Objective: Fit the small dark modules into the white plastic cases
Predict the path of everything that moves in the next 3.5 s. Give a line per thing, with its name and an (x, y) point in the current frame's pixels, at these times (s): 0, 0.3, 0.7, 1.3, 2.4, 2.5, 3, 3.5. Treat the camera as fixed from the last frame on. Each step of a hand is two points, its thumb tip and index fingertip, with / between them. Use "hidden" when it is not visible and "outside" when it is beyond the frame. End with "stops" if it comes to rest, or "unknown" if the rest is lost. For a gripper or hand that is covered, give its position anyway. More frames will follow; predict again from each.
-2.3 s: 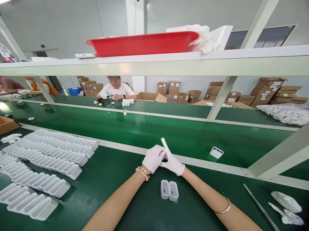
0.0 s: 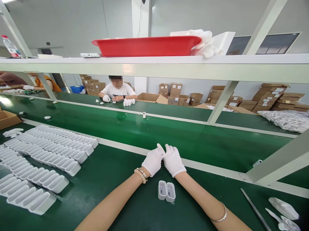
left hand: (160, 158)/(164, 160) (161, 156)/(164, 159) (160, 152)/(162, 155) (162, 154)/(164, 158) (163, 155)/(166, 155) (164, 156)/(166, 156) (164, 156)/(166, 158) (168, 157)/(169, 158)
right hand: (164, 159)/(157, 145) (163, 158)/(158, 149) (161, 157)/(160, 141) (162, 170)/(157, 141) (161, 157)/(156, 148) (160, 157)/(155, 151) (162, 155)/(158, 148) (167, 146)/(155, 147)

